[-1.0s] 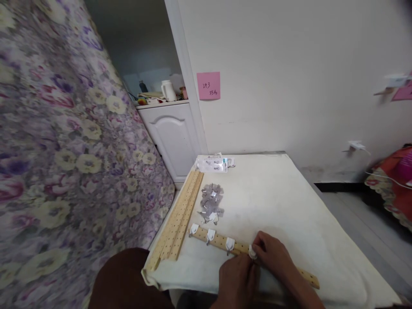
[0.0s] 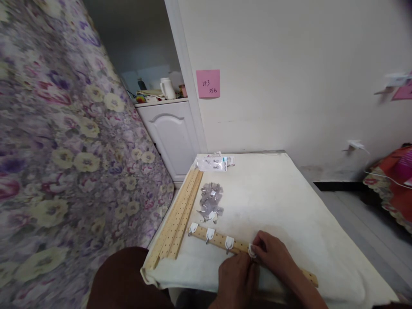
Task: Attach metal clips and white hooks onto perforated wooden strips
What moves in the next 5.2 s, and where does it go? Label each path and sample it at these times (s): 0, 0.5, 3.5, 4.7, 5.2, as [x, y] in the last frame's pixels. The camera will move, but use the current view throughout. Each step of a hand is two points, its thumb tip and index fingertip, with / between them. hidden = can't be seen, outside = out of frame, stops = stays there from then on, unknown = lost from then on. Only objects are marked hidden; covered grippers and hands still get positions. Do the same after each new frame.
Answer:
white hook: [212, 215] [212, 215] [248, 229] [265, 257] [269, 245]
left hand: [251, 265]/[253, 268] [251, 267]/[254, 267] [247, 269]/[247, 268] [260, 246]/[258, 254] [272, 265]/[264, 243]
right hand: [255, 247]/[257, 249] [254, 248]/[257, 249] [254, 233]/[256, 235] [264, 253]/[266, 251] [270, 240]/[270, 241]

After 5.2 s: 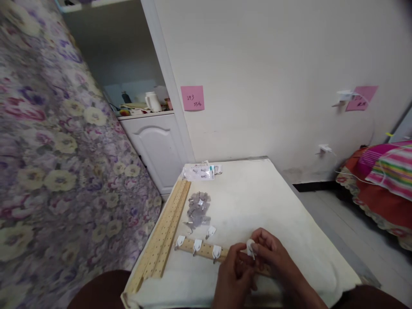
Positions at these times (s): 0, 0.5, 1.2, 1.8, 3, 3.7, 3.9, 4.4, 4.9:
white hook: [250, 249] [247, 252] [246, 254] [251, 256] [263, 266] [264, 264] stops
left hand: [255, 269]/[248, 249] [249, 268]/[250, 251] [251, 269]/[250, 255] [245, 256]/[246, 258] [267, 290]/[263, 284] [272, 286]/[268, 281] [272, 286]/[268, 280] [269, 286]/[263, 278] [270, 284]/[265, 276]
right hand: [252, 245]/[253, 245] [248, 251]/[246, 247] [248, 254]/[248, 250] [251, 251]/[250, 249] [264, 260]/[260, 260] [264, 255]/[259, 257] [265, 255]/[260, 258] [265, 256]/[262, 258] [266, 251]/[263, 255]

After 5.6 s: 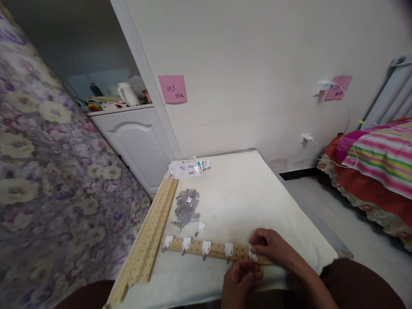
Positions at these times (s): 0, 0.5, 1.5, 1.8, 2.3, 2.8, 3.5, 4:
white hook: [201, 227] [201, 227] [201, 227] [201, 227] [201, 227] [201, 227] [200, 231] [232, 230]
left hand: [256, 273]/[254, 266] [259, 274]/[255, 268] [257, 274]/[254, 267] [257, 275]/[254, 267] [258, 277]/[252, 269] [241, 276]/[239, 278] [192, 230]/[194, 232] [225, 240]/[226, 243]
right hand: [254, 251]/[253, 247] [252, 252]/[252, 250] [252, 252]/[249, 250] [253, 253]/[249, 250] [251, 255]/[249, 251] [251, 244]/[250, 245] [261, 232]/[258, 233] [254, 235]/[252, 233]

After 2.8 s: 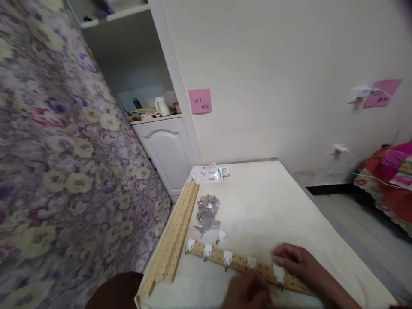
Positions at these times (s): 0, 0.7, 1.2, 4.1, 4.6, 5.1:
white hook: [221, 235] [221, 236] [257, 241] [306, 277] stops
left hand: [268, 293]/[265, 294] [215, 235]/[216, 237] [250, 250]/[251, 254] [314, 281]/[319, 298] [314, 282]/[319, 299] unknown
right hand: [277, 260]/[276, 261] [289, 248]/[285, 249] [282, 251]/[279, 248] [303, 272]/[302, 271] stops

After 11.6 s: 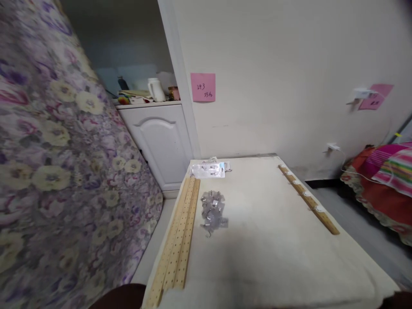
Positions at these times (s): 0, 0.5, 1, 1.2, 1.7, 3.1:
metal clip with clear backing: [208, 233] [208, 233] [208, 233] [208, 233] [207, 231] [207, 241]

